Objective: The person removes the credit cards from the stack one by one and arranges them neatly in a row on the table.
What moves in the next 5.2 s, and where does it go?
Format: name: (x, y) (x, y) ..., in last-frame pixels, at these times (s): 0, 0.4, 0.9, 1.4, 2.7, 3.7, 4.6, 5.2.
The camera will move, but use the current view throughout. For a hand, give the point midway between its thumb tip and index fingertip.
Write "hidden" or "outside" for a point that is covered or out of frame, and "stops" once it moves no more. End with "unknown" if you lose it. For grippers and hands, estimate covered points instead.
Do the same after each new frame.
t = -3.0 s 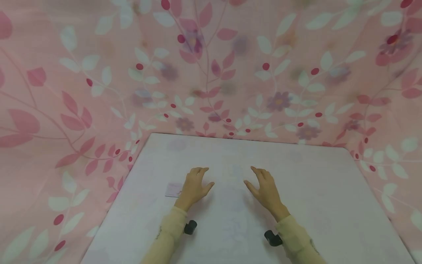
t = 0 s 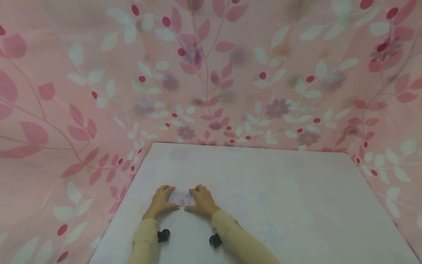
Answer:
pale pink credit card: (179, 199) (180, 198) (180, 197) (180, 196) (189, 189) (204, 173) (205, 175) (202, 175)
left hand: (174, 199) (174, 199) (175, 200) (176, 199) (182, 191) (199, 174) (201, 177) (197, 176)
right hand: (185, 201) (185, 201) (185, 201) (184, 199) (194, 190) (209, 175) (209, 178) (206, 177)

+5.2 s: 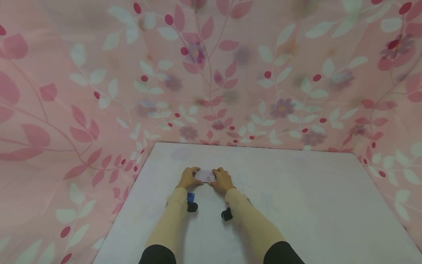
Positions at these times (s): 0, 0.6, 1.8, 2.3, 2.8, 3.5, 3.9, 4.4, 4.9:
left hand: (200, 177) (200, 178) (199, 178) (199, 179) (198, 178) (198, 178) (198, 177) (196, 175) (190, 176)

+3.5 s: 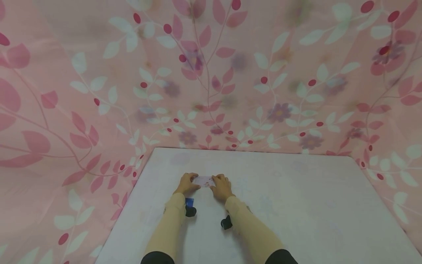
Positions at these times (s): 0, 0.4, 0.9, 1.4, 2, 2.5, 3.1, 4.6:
left hand: (197, 182) (197, 182) (195, 180) (189, 180) (184, 190) (178, 195) (172, 200) (176, 206)
right hand: (209, 183) (209, 183) (212, 183) (210, 187) (206, 193) (201, 198) (196, 202) (187, 206)

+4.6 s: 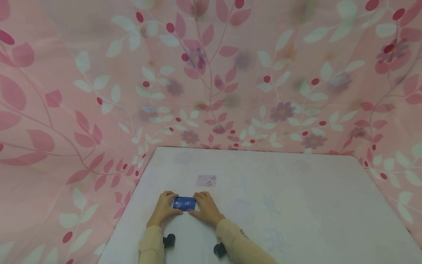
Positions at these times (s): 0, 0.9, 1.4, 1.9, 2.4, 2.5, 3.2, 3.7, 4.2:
blue credit card: (185, 204) (185, 203) (185, 203) (185, 204) (184, 204) (184, 204) (190, 202) (199, 198) (213, 192)
left hand: (178, 205) (178, 205) (179, 206) (180, 205) (179, 205) (179, 205) (182, 204) (191, 200) (203, 194)
right hand: (190, 205) (189, 206) (190, 206) (190, 206) (189, 206) (189, 206) (195, 202) (206, 199) (219, 193)

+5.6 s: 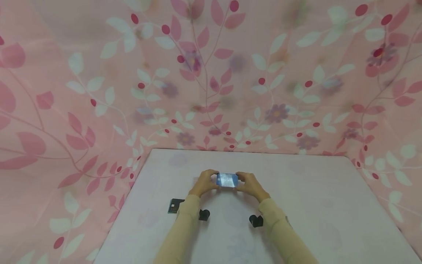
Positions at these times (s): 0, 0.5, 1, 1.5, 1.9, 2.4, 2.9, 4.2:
left hand: (218, 181) (220, 181) (219, 182) (216, 184) (216, 186) (215, 186) (213, 185) (210, 186)

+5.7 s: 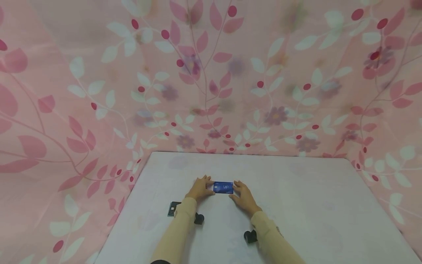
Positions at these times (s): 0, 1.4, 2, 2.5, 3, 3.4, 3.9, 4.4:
left hand: (213, 189) (210, 186) (201, 192) (199, 198) (196, 202) (194, 204) (193, 205) (187, 205)
right hand: (231, 192) (233, 190) (234, 194) (231, 197) (227, 201) (226, 204) (220, 209) (212, 211)

